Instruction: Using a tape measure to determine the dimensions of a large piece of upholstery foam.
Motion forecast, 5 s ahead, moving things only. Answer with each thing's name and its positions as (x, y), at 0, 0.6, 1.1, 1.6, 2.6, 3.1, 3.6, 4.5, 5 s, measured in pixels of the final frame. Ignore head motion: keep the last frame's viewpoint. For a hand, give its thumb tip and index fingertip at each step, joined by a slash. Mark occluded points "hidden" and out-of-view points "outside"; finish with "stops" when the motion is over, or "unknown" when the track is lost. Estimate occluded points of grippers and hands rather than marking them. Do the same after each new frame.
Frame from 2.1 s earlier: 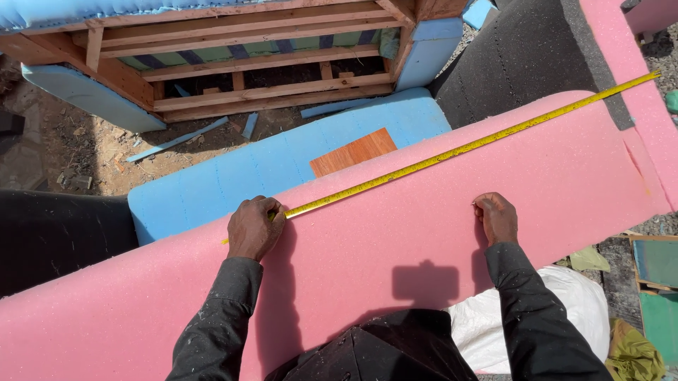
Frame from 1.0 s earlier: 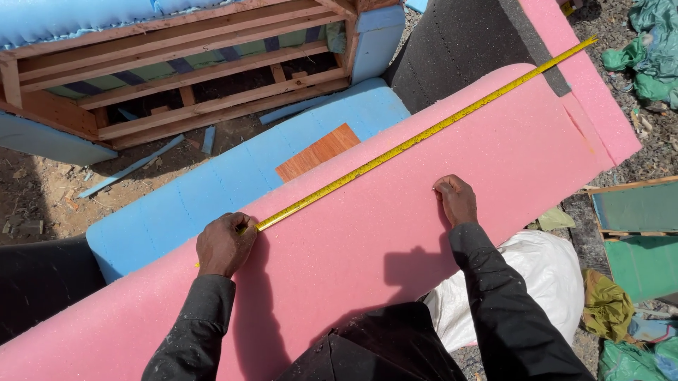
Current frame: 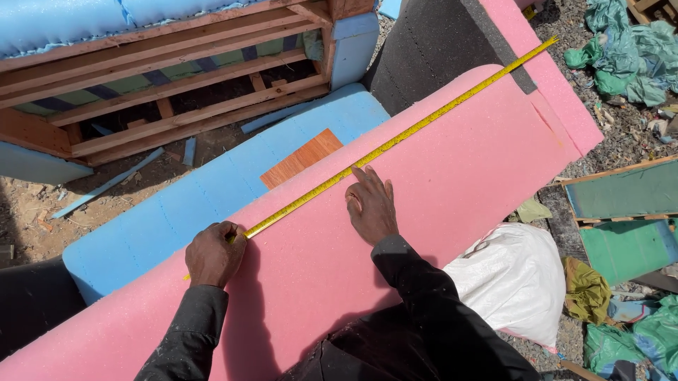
yellow tape measure: (387, 147) (387, 148) (387, 146) (386, 147) (371, 148) stops
left hand: (241, 240)/(239, 244) (242, 239)/(241, 241) (239, 236)/(240, 241) (238, 236)/(238, 245) (227, 236)/(227, 240) (220, 236)/(223, 240) (229, 223)/(229, 238) (229, 230)/(231, 236) (232, 225)/(232, 234)
right hand: (351, 199)/(347, 201) (355, 194)/(352, 196) (349, 201)/(348, 205) (350, 207)/(347, 211) (359, 230)/(359, 230) (361, 226)/(356, 229) (361, 226)/(357, 228) (357, 221)/(354, 223) (323, 207)/(322, 211)

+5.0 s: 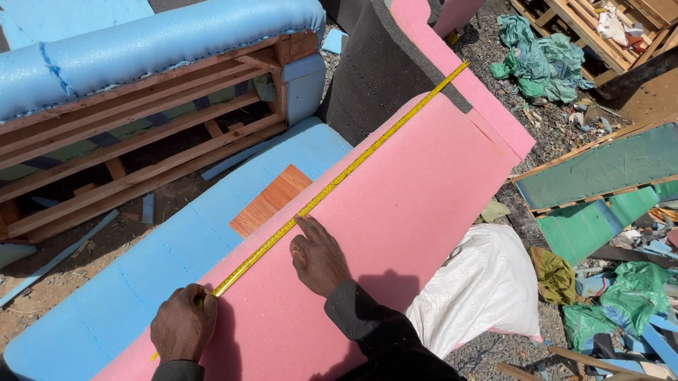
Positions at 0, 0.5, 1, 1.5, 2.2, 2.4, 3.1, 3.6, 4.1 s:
left hand: (207, 288)/(208, 297) (206, 289)/(209, 298) (207, 291)/(209, 298) (206, 290)/(209, 297) (207, 288)/(208, 297) (207, 289)/(208, 298) (214, 295)/(212, 294) (213, 295)/(212, 296) (195, 310)/(192, 313)
right hand: (300, 252)/(299, 257) (306, 255)/(304, 259) (306, 254)/(303, 259) (303, 253)/(303, 257) (276, 261)/(275, 265) (252, 271)/(255, 273) (256, 264)/(251, 267) stops

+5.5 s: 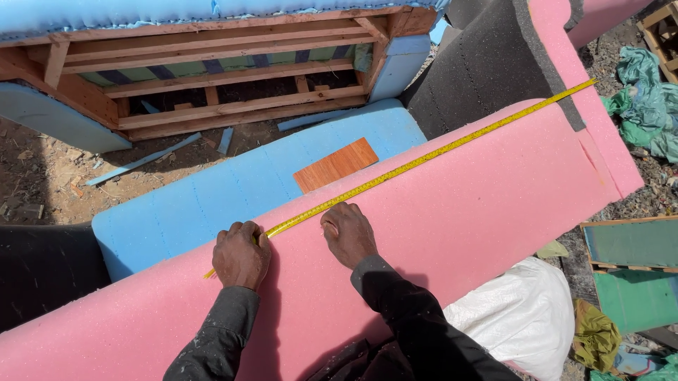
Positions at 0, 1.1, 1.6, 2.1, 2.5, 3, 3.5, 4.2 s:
right hand: (328, 228)/(324, 230) (331, 227)/(325, 227) (330, 226)/(324, 227) (318, 217)/(311, 216) (326, 221)/(321, 220) (316, 249)/(315, 252) (310, 234)/(309, 236) (310, 230)/(305, 230)

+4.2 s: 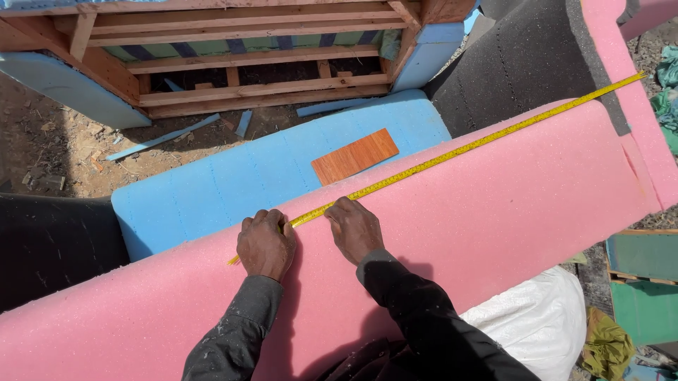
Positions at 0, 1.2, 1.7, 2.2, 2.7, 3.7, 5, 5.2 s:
yellow tape measure: (450, 156) (446, 156) (447, 161) (451, 163) (438, 158) (400, 169) (374, 179) (383, 174)
right hand: (333, 219)/(329, 219) (359, 251)/(354, 256) (387, 257)/(382, 255) (378, 257)/(376, 255) (345, 218)/(344, 218) (356, 211)/(354, 209) (347, 207)/(344, 205) (359, 199)/(356, 196)

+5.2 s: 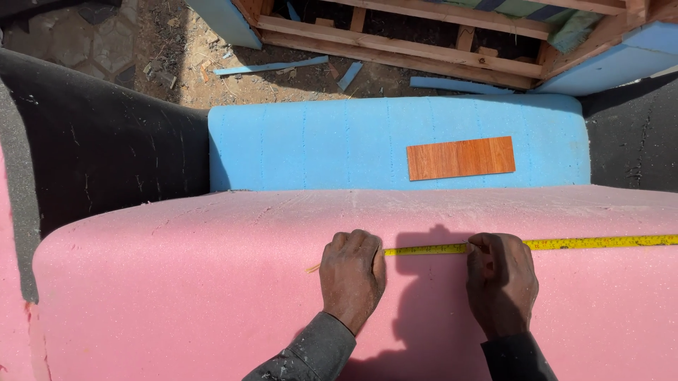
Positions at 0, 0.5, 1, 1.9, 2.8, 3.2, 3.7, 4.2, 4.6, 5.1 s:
yellow tape measure: (530, 244) (531, 242) (527, 241) (534, 237) (522, 241) (512, 241) (510, 237) (519, 245) (627, 316) outside
left hand: (380, 253)/(378, 255) (381, 250)/(381, 249) (382, 249)/(382, 248) (384, 248)/(383, 246) (383, 250)/(382, 246) (383, 249)/(382, 248) (381, 245)/(381, 242) (374, 241)/(373, 252) (367, 314)/(368, 325) (372, 344)/(371, 355)
right hand: (475, 251)/(474, 247) (476, 262)/(475, 253) (468, 270)/(466, 264) (472, 276)/(469, 266) (465, 265)/(463, 261) (460, 261)/(457, 260) (461, 271)/(458, 267) (469, 322)/(463, 317) (490, 354)/(486, 346) outside

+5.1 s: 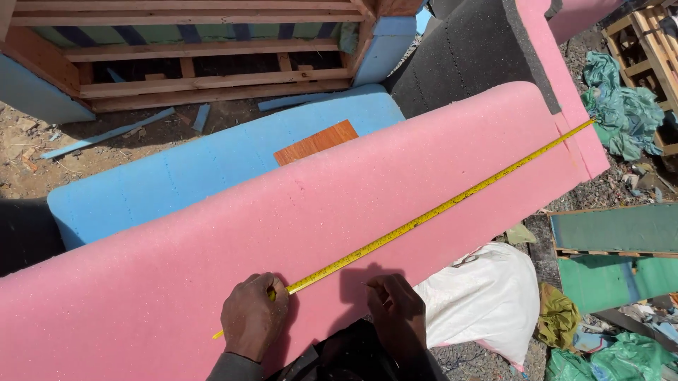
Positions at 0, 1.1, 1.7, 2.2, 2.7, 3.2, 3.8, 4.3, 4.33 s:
yellow tape measure: (429, 216) (432, 244) (458, 232) (458, 238) (416, 263) (414, 269) (425, 267) (432, 253) (435, 251)
left hand: (275, 285)/(280, 298) (302, 307)/(298, 309) (296, 315)/(291, 317) (285, 323)/(281, 324) (290, 324)/(285, 324) (291, 327)/(287, 328) (293, 329)/(289, 329) (317, 316)/(313, 313) (322, 312)/(318, 309)
right hand: (370, 289)/(368, 290) (411, 284)/(409, 279) (429, 265)/(430, 265) (424, 273)/(424, 273) (384, 293)/(383, 292) (365, 298)/(365, 295) (372, 296)/(370, 293) (367, 284)/(367, 284) (367, 283)/(367, 283)

